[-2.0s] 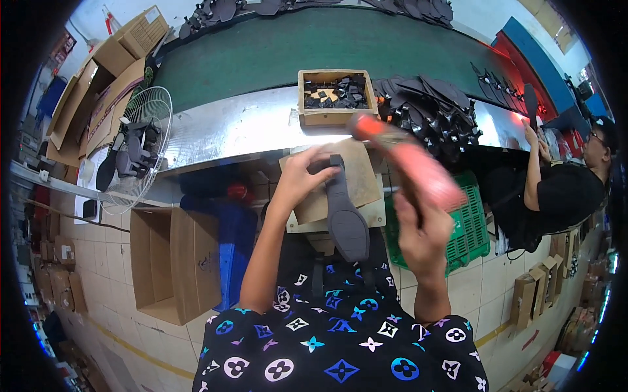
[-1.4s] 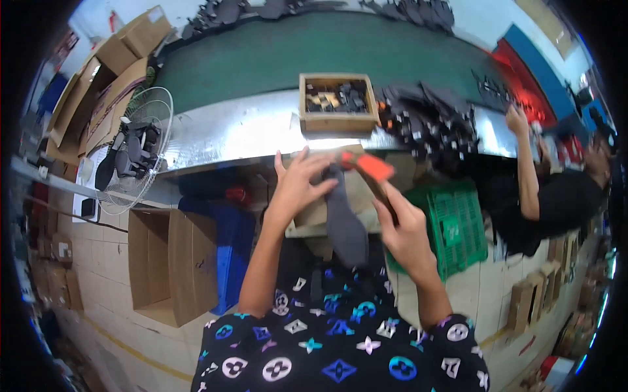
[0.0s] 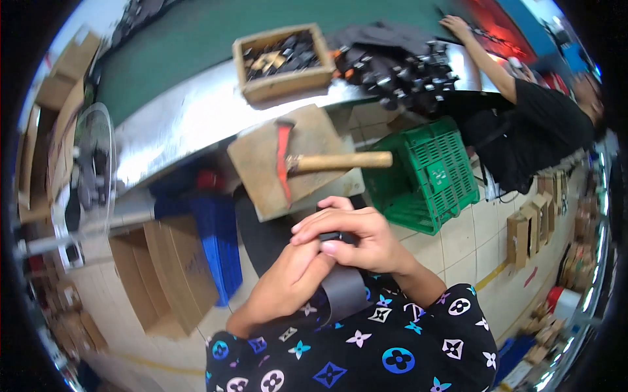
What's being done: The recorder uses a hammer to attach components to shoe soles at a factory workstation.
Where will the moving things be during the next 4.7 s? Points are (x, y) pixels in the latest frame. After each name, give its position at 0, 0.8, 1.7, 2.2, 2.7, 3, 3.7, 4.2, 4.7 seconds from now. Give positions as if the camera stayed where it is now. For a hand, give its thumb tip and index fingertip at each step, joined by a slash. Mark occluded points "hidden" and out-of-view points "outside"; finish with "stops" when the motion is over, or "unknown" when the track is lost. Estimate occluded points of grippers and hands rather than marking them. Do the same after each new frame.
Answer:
red-headed hammer with wooden handle: (316, 163) (316, 163) (372, 199) (422, 166) (377, 115) (318, 98) (267, 124) (328, 125) (376, 161)
dark gray shoe sole: (342, 279) (378, 26) hidden hidden hidden hidden hidden hidden hidden
small black heel tip: hidden hidden hidden hidden (311, 149) (288, 126) (283, 130) stops
left hand: (331, 254)/(332, 251) (112, 178)/(67, 182) (264, 119)/(240, 94) (269, 67)/(268, 63) (303, 163)/(305, 156) (277, 141)/(258, 123) (283, 140)/(270, 128) (281, 143)/(279, 128) (289, 154)/(247, 107)
right hand: (326, 255)/(304, 238) (383, 25)/(382, 30) (366, 222)/(374, 223) (381, 177)/(375, 165) (322, 157)/(317, 146) (297, 137)/(294, 125) (295, 135)/(285, 123) (329, 162)/(329, 136) (359, 191)/(356, 149)

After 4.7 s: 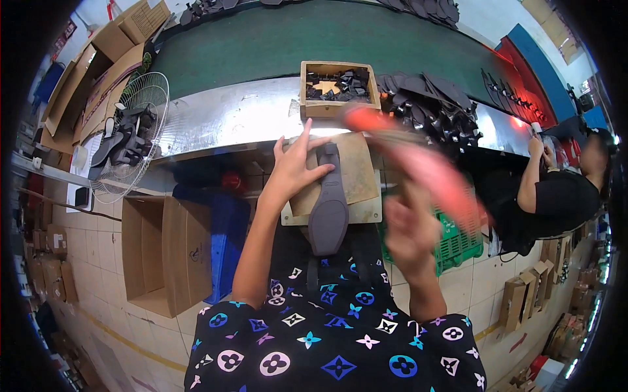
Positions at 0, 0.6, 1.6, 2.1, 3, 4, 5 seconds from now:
red-headed hammer with wooden handle: (410, 176) (392, 150) (343, 181) (343, 181) (343, 181) (418, 239) (405, 128)
dark gray shoe sole: (329, 206) (328, 207) (340, 331) (328, 329) (426, 64) hidden hidden
small black heel tip: (330, 149) (330, 150) (377, 294) (363, 298) hidden hidden hidden
left hand: (330, 169)/(306, 119) (329, 168)/(326, 152) (363, 312)/(374, 320) (346, 312)/(355, 317) (278, 143)/(234, 101) (316, 81)/(313, 80) (348, 119)/(348, 123)
right hand: (391, 200)/(395, 168) (389, 180)/(394, 156) (380, 302)/(366, 283) (365, 306)/(356, 282) (439, 85)/(444, 73) (403, 238)/(404, 252) (380, 143)/(383, 127)

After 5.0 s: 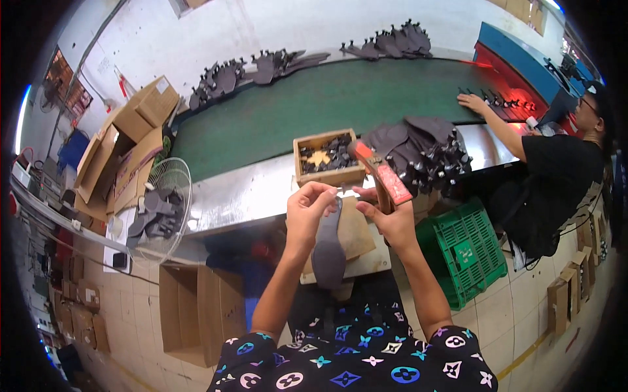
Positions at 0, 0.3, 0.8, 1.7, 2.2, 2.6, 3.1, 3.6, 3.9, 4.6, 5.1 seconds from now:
red-headed hammer with wooden handle: (381, 184) (386, 209) (355, 182) (324, 205) (349, 216) (365, 208) (361, 220) (317, 247) (317, 247) (343, 247) (338, 228)
dark gray shoe sole: (328, 247) (328, 247) (328, 249) (339, 263) (337, 263) (337, 262) (336, 274) (332, 339) (337, 362) (318, 311) (328, 298)
small black heel tip: (341, 191) (346, 212) (338, 197) (332, 209) (329, 216) (329, 215) (336, 237) (344, 298) (359, 328) (316, 268) (311, 252)
left hand: (332, 189)/(333, 191) (335, 218)/(339, 219) (337, 204)/(329, 192) (330, 220)/(325, 211) (330, 224)/(329, 209) (333, 234)/(309, 195) (336, 250)/(336, 242) (339, 315)/(348, 317) (346, 343)/(357, 344) (317, 282)/(322, 271) (321, 259)/(327, 246)
right hand: (360, 204)/(362, 188) (349, 222)/(350, 207) (342, 201)/(345, 192) (338, 218)/(336, 206) (357, 238)/(359, 221) (368, 233)/(368, 221) (361, 238)/(361, 219) (348, 302)/(336, 286) (359, 334)/(349, 318) (375, 264)/(366, 231) (356, 248)/(362, 221)

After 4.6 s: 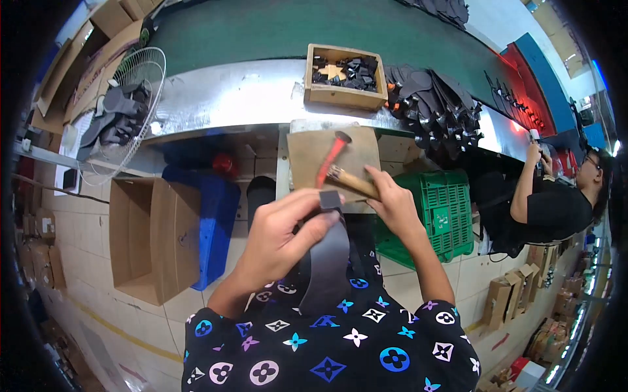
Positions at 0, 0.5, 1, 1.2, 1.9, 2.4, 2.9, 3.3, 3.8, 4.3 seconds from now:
red-headed hammer with wooden handle: (345, 177) (347, 153) (385, 167) (466, 170) (402, 144) (325, 156) (360, 168) (340, 165) (335, 160) hidden
dark gray shoe sole: (327, 260) (339, 242) (342, 189) (342, 186) (345, 188) (342, 297) (361, 256) (452, 216) (451, 213) (450, 211)
dark gray shoe sole: hidden hidden hidden hidden hidden hidden hidden hidden (461, 90) (351, 158)
small black heel tip: (330, 200) (324, 177) (329, 130) (331, 130) (337, 177) (342, 239) (337, 197) hidden hidden hidden
left hand: (329, 220)/(335, 205) (335, 189)/(345, 173) (328, 140)/(328, 124) (332, 147)/(328, 123) (328, 153)/(324, 131) (344, 263)/(338, 267) (349, 218)/(349, 200) (355, 166)/(355, 144) (355, 164)/(357, 148) (374, 163)/(353, 120)
right hand: (367, 204)/(370, 165) (354, 182)/(368, 153) (381, 194)/(386, 177) (422, 204)/(426, 187) (389, 169)/(392, 158) (349, 180)/(343, 161) (369, 272)/(357, 227) (460, 212)/(459, 205) (470, 102)/(475, 105) (417, 182)/(385, 156)

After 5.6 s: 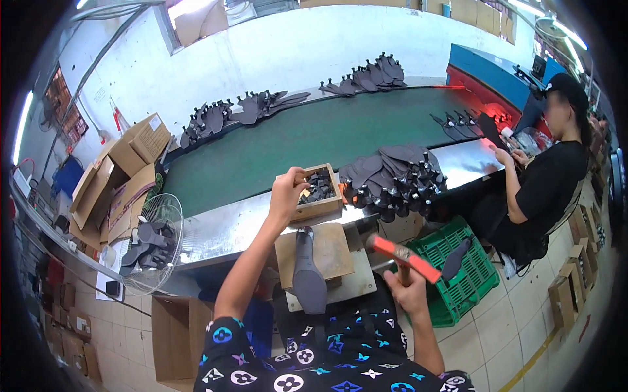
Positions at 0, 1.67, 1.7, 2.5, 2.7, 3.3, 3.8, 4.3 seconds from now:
red-headed hammer with wooden handle: (403, 265) (322, 215) (320, 215) (313, 229) (348, 217) (326, 251) (343, 242) (310, 258)
dark gray shoe sole: (308, 272) (321, 281) (324, 281) (330, 283) (329, 282) (333, 287) (334, 291) (339, 347)
small black heel tip: hidden (313, 229) (313, 230) (310, 238) (310, 239) (312, 245) (314, 249) (329, 304)
left hand: (305, 186)/(302, 177) (313, 238)/(309, 228) (314, 239)/(309, 229) (312, 244)/(308, 235) (311, 246)/(310, 237) (318, 257)/(290, 224) (314, 258)/(311, 244) (327, 319)/(333, 326)
right hand: (385, 273)/(387, 265) (319, 235)/(320, 228) (319, 235)/(319, 228) (320, 241)/(319, 232) (339, 245)/(341, 234) (331, 264)/(335, 253) (339, 259)/(340, 249) (325, 274)/(320, 263)

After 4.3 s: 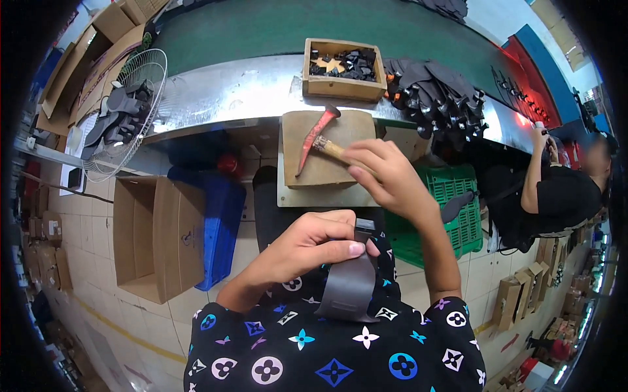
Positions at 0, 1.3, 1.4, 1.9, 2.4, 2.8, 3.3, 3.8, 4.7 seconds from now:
dark gray shoe sole: (350, 279) (347, 319) (341, 280) (339, 258) (332, 258) (334, 257) (333, 256) (329, 254) (341, 265)
orange-handled pliers: (391, 85) (391, 85) (391, 85) (393, 81) (394, 75) (410, 56) (379, 76) (380, 77) (391, 205)
small black heel tip: (365, 224) (381, 287) (358, 234) (330, 199) (319, 196) (321, 196) (321, 194) (315, 191) (342, 211)
left hand: (361, 248)/(360, 257) (358, 299)/(360, 294) (350, 256)/(351, 259) (333, 215)/(340, 225) (323, 211)/(331, 221) (325, 208)/(334, 220) (326, 208)/(335, 218) (320, 205)/(330, 215) (341, 224)/(351, 238)
right hand: (355, 178)/(351, 161) (386, 286)/(374, 266) (378, 211)/(371, 195) (387, 98)/(390, 93) (401, 78)/(403, 81) (428, 78)/(420, 80) (374, 100)/(386, 93) (375, 84)/(388, 91) (396, 231)/(391, 220)

